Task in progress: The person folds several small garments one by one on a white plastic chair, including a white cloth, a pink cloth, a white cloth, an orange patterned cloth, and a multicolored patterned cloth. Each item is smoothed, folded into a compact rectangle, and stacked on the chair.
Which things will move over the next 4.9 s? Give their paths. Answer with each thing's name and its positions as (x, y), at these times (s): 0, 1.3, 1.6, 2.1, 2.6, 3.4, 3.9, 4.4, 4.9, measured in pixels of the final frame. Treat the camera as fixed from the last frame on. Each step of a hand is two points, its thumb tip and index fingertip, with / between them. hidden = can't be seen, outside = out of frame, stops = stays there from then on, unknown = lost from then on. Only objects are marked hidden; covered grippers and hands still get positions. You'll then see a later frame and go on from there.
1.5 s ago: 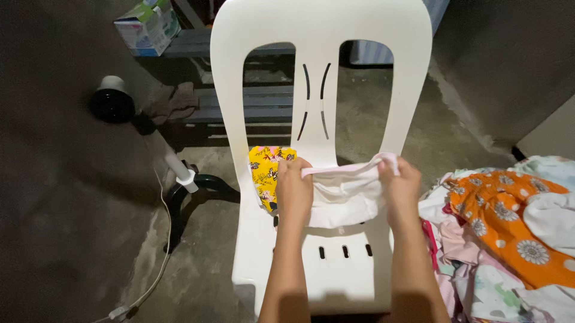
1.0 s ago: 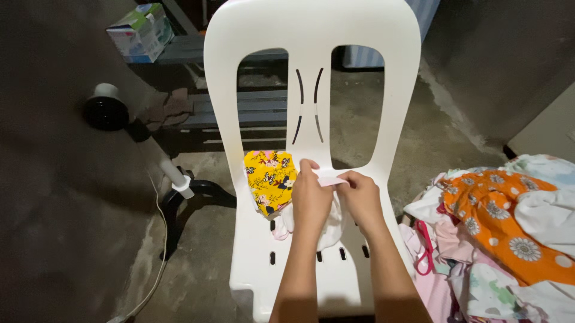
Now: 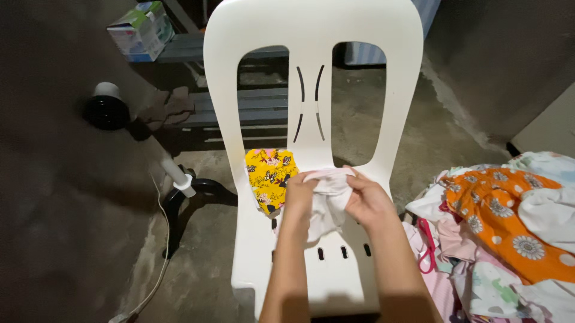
white baby shirt with pink trim: (327, 199) (329, 199) (328, 201) (330, 201) (328, 199) (323, 199) (330, 211) stops
left hand: (318, 177)/(321, 170) (313, 179)/(308, 172) (315, 176)/(326, 171) (317, 176)/(313, 172) (314, 171)/(311, 153) (288, 177)/(290, 171) (332, 189)/(335, 162) (313, 181)/(319, 171) (328, 186)/(325, 179)
right hand: (349, 175)/(341, 165) (338, 176)/(338, 163) (350, 170)/(344, 163) (341, 171)/(339, 158) (355, 157)/(343, 159) (431, 157)/(428, 161) (335, 189)/(336, 160) (356, 177)/(354, 163) (340, 180)/(336, 169)

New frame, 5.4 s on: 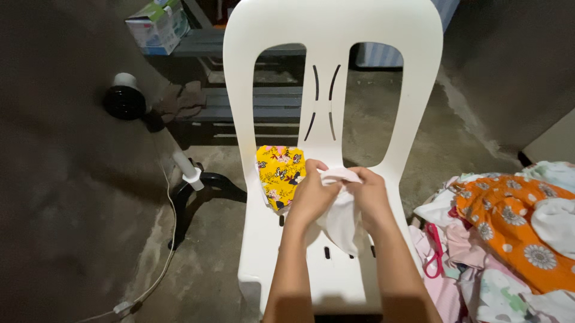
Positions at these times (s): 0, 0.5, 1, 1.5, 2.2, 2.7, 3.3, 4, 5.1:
left hand: (335, 187)/(320, 174) (319, 168)/(322, 159) (324, 190)/(321, 189) (334, 188)/(317, 172) (326, 180)/(336, 175) (326, 178)/(323, 172) (316, 163)/(333, 165) (312, 172)/(316, 170) (353, 197)/(336, 140)
right hand: (347, 184)/(342, 174) (344, 182)/(349, 166) (356, 179)/(348, 165) (341, 189)/(343, 174) (350, 180)/(351, 164) (352, 174)/(342, 160) (371, 157)/(363, 162) (366, 165)/(368, 170) (353, 173)/(352, 176)

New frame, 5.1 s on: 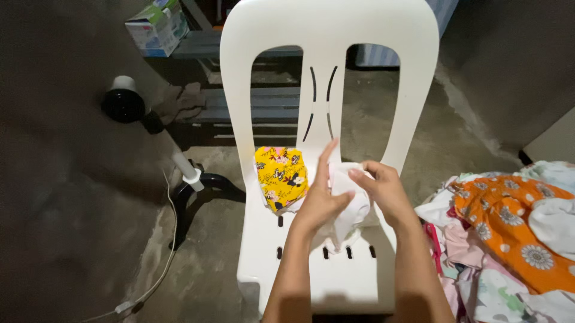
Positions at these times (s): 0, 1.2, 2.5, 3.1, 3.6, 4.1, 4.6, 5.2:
white baby shirt with pink trim: (346, 205) (341, 210) (339, 211) (336, 206) (340, 210) stops
left hand: (352, 196)/(334, 139) (320, 185)/(320, 176) (320, 186)/(317, 177) (330, 186)/(325, 164) (338, 178)/(333, 167) (339, 181)/(339, 170) (333, 177)/(331, 174) (333, 176)/(331, 173)
right hand: (352, 172)/(351, 175) (368, 182)/(373, 172) (351, 180)/(345, 181) (339, 181)/(339, 180) (345, 178)/(342, 177) (346, 177)/(347, 176) (339, 181)/(342, 175) (342, 182)/(340, 181)

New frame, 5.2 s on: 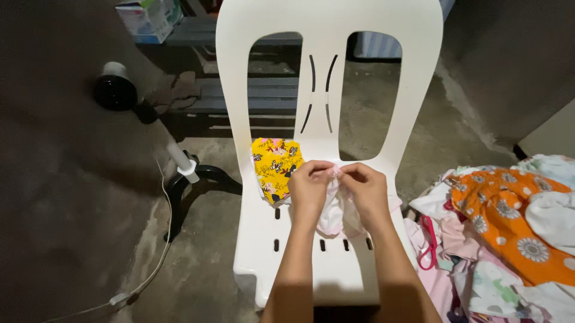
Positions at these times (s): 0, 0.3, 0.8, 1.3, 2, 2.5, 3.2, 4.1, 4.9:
left hand: (332, 169)/(331, 166) (344, 174)/(326, 169) (327, 175)/(326, 181) (320, 171)/(320, 170) (330, 197)/(323, 203) (330, 179)/(330, 173) (337, 176)/(338, 175) (337, 173)/(334, 172) (321, 162)/(321, 163)
right hand: (341, 175)/(339, 174) (346, 172)/(343, 169) (342, 185)/(336, 173) (338, 186)/(335, 184) (369, 162)/(362, 161) (343, 176)/(341, 176) (346, 172)/(345, 172) (342, 172)/(343, 166) (341, 181)/(339, 176)

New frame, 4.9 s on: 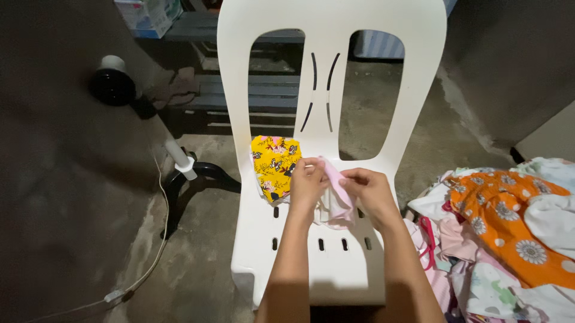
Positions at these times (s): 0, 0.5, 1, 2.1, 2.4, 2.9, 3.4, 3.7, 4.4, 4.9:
white baby shirt with pink trim: (335, 196) (339, 193) (340, 198) (338, 204) (336, 202) (336, 203) (338, 208) (335, 203) (336, 195) (329, 197)
left hand: (322, 162)/(322, 162) (335, 176)/(339, 181) (331, 176)/(329, 170) (335, 176)/(331, 167) (335, 171)/(331, 163) (336, 173)/(337, 165) (333, 193)/(335, 186) (316, 197)/(314, 200) (330, 180)/(325, 175) (310, 170)/(308, 165)
right hand: (342, 181)/(340, 176) (354, 174)/(355, 169) (342, 178)/(343, 176) (336, 179)/(341, 170) (339, 175)/(338, 170) (344, 176)/(343, 172) (358, 179)/(349, 186) (352, 177)/(352, 176) (349, 182)/(347, 170) (343, 177)/(346, 175)

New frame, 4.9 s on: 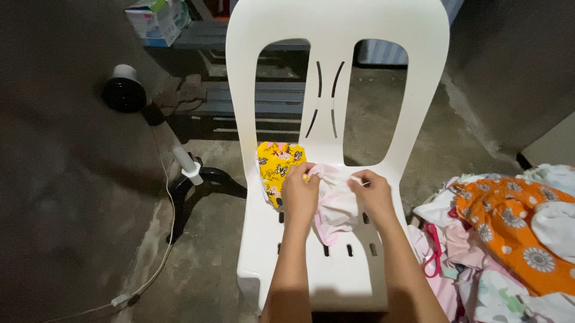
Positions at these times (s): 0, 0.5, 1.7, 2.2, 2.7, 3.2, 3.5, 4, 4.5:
white baby shirt with pink trim: (335, 202) (346, 196) (351, 190) (365, 188) (371, 159) (378, 204) (385, 200) (415, 199) (373, 200)
left hand: (316, 175)/(314, 170) (303, 178)/(313, 180) (324, 162)/(326, 152) (322, 156)/(325, 155) (308, 131)/(325, 116) (330, 175)/(319, 160) (319, 154)/(317, 153) (353, 145)/(361, 137) (331, 159)/(332, 156)
right hand: (349, 182)/(351, 180) (387, 164)/(387, 167) (375, 168)/(373, 166) (409, 154)/(408, 147) (435, 111)/(437, 111) (443, 153)/(440, 149) (456, 167)/(454, 169) (500, 157)/(501, 157) (360, 250)/(349, 239)

